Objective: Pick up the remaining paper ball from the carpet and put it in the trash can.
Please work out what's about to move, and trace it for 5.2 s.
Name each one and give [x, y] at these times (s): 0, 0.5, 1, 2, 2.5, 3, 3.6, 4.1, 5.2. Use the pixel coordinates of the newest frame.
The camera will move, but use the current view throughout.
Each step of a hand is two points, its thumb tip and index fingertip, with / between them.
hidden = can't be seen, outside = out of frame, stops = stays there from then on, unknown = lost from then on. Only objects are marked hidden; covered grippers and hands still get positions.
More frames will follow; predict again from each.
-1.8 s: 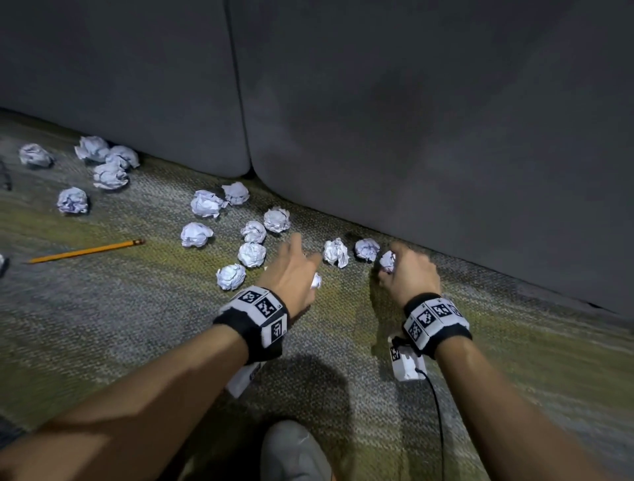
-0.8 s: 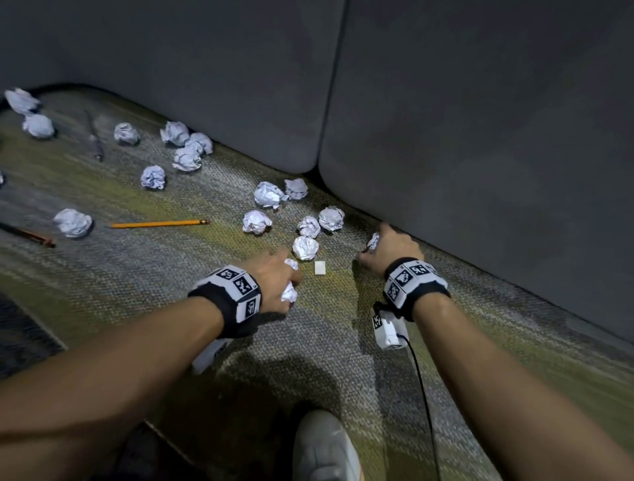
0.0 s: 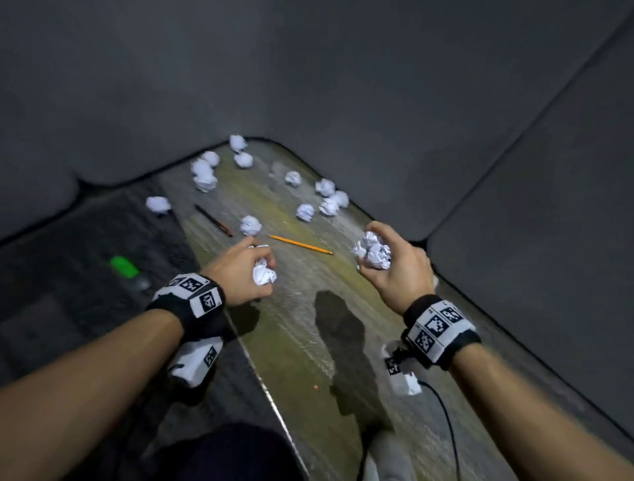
crumpled white paper balls: [263, 273] outside outside outside hidden hidden hidden hidden hidden
crumpled white paper balls: [372, 252] [8, 201] outside outside hidden hidden hidden hidden hidden
crumpled white paper balls: [374, 268] [374, 268] [374, 268] [374, 268] [374, 268] [374, 268] [379, 263] [383, 259] [325, 223]
crumpled white paper balls: hidden hidden hidden hidden hidden [400, 300] [428, 277] [421, 274] [386, 250]
left hand: [273, 292]/[272, 272] outside outside outside [146, 295]/[150, 299] [340, 294]/[344, 291] [370, 277]/[381, 264] [381, 263]/[382, 248] [330, 229]/[321, 220]
right hand: [360, 266]/[367, 232] outside outside outside [308, 293]/[292, 297] [398, 313]/[400, 292] [426, 280]/[433, 261] [416, 275]/[426, 277] [380, 248]/[385, 258]

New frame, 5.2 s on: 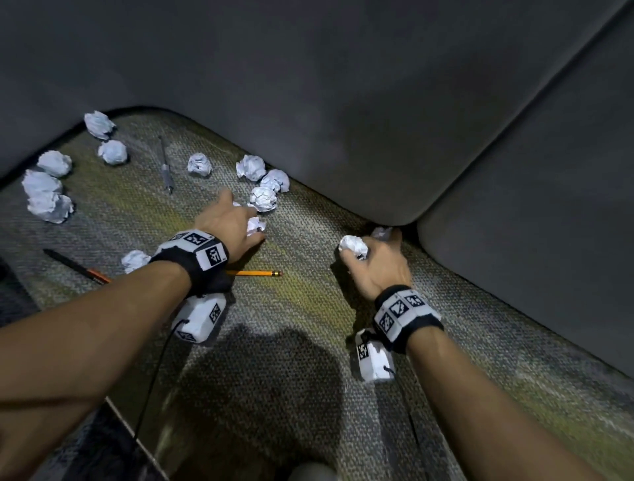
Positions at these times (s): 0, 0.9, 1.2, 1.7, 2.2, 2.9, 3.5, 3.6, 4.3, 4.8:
crumpled white paper balls: [255, 225] [286, 212] [242, 211] hidden hidden hidden hidden hidden hidden hidden
crumpled white paper balls: [354, 247] [344, 240] [328, 247] outside hidden hidden hidden hidden hidden hidden
crumpled white paper balls: [135, 261] [135, 261] [135, 261] [135, 261] [135, 261] [135, 261] [135, 261] [135, 261] [135, 261] [65, 263]
left hand: [263, 235]/[248, 221] [291, 223]/[284, 205] [257, 180]/[264, 198] unknown
right hand: [342, 251]/[355, 259] [338, 233]/[339, 252] [327, 229]/[324, 234] unknown

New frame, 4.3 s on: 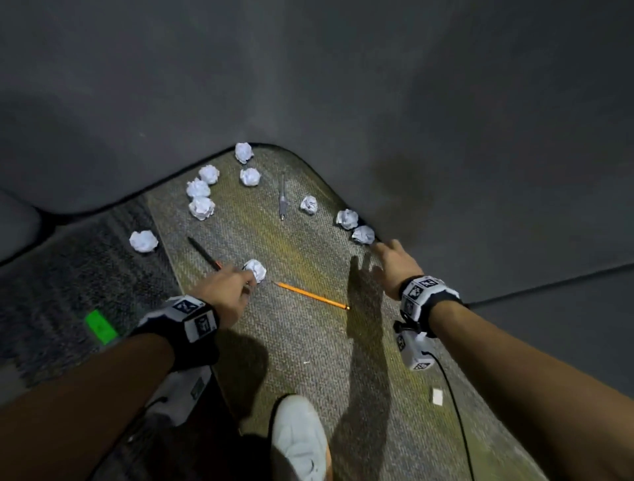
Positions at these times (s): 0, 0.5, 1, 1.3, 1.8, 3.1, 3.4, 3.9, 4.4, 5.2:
crumpled white paper balls: [255, 270] [206, 255] [156, 240] [213, 206] [222, 219] [193, 207] [155, 207] outside hidden outside
crumpled white paper balls: [364, 235] hidden hidden hidden [293, 201] [233, 154] [236, 154] [137, 289] outside outside
left hand: [246, 294]/[254, 285] [261, 279]/[267, 268] [166, 246]/[149, 235] [221, 215]/[210, 197] [231, 226]/[224, 213] [204, 216]/[204, 201] [173, 220]/[169, 200] outside unknown
right hand: [374, 268]/[371, 247] [352, 248]/[358, 233] [336, 219]/[337, 213] [337, 206]/[337, 205] [295, 212]/[295, 194] [228, 166]/[231, 153] [224, 170]/[231, 158] [131, 307]/[104, 285] outside outside

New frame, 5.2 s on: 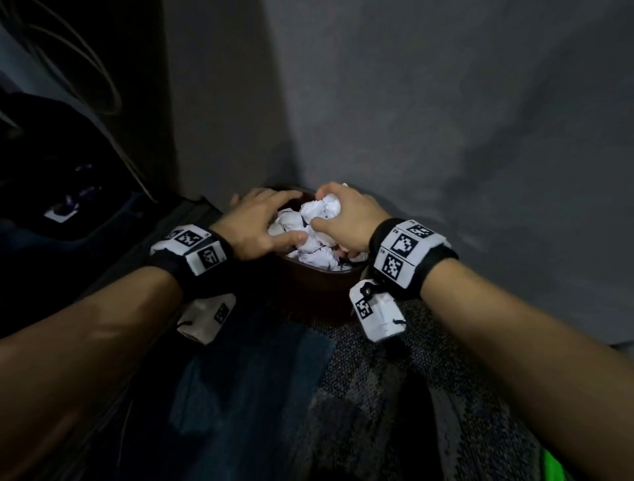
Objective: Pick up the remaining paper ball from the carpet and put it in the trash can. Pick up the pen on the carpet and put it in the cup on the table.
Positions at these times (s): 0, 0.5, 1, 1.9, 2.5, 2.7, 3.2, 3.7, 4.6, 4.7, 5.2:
crumpled white paper balls: [288, 224] [303, 238] [288, 225] [288, 225] hidden hidden hidden hidden hidden hidden hidden
crumpled white paper balls: [323, 209] [331, 220] [326, 224] [340, 232] hidden hidden hidden hidden hidden hidden hidden
green highlighter: [554, 467] [554, 467] [554, 467] [554, 467] [554, 467] [554, 467] outside outside outside outside outside
left hand: [304, 235]/[302, 195] [323, 204]/[335, 183] [271, 190]/[275, 195] [283, 180]/[287, 170] outside outside outside outside outside outside outside
right hand: [309, 220]/[312, 197] [322, 237]/[316, 190] [321, 235]/[324, 204] [355, 194]/[351, 178] outside unknown

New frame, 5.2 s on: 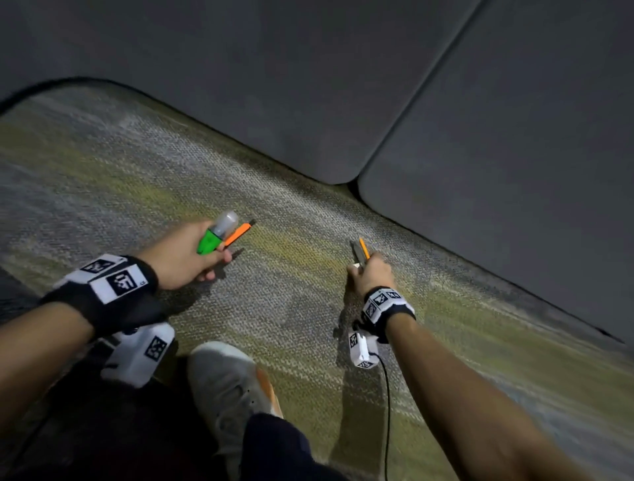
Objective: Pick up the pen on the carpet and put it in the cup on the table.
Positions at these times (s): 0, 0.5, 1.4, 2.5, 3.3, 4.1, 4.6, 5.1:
orange pencil: [365, 249] [225, 192] hidden hidden hidden hidden hidden hidden
black and orange pen: [237, 234] [134, 202] hidden hidden hidden hidden hidden hidden
green highlighter: [216, 234] [111, 213] hidden hidden hidden hidden hidden hidden
silver gray pen: [356, 253] [215, 194] hidden hidden hidden hidden hidden hidden
small white eraser: [356, 267] [338, 353] hidden hidden hidden hidden hidden hidden
left hand: [225, 251]/[229, 245] [131, 231]/[133, 221] unknown
right hand: [349, 267]/[367, 267] [215, 216]/[227, 227] unknown

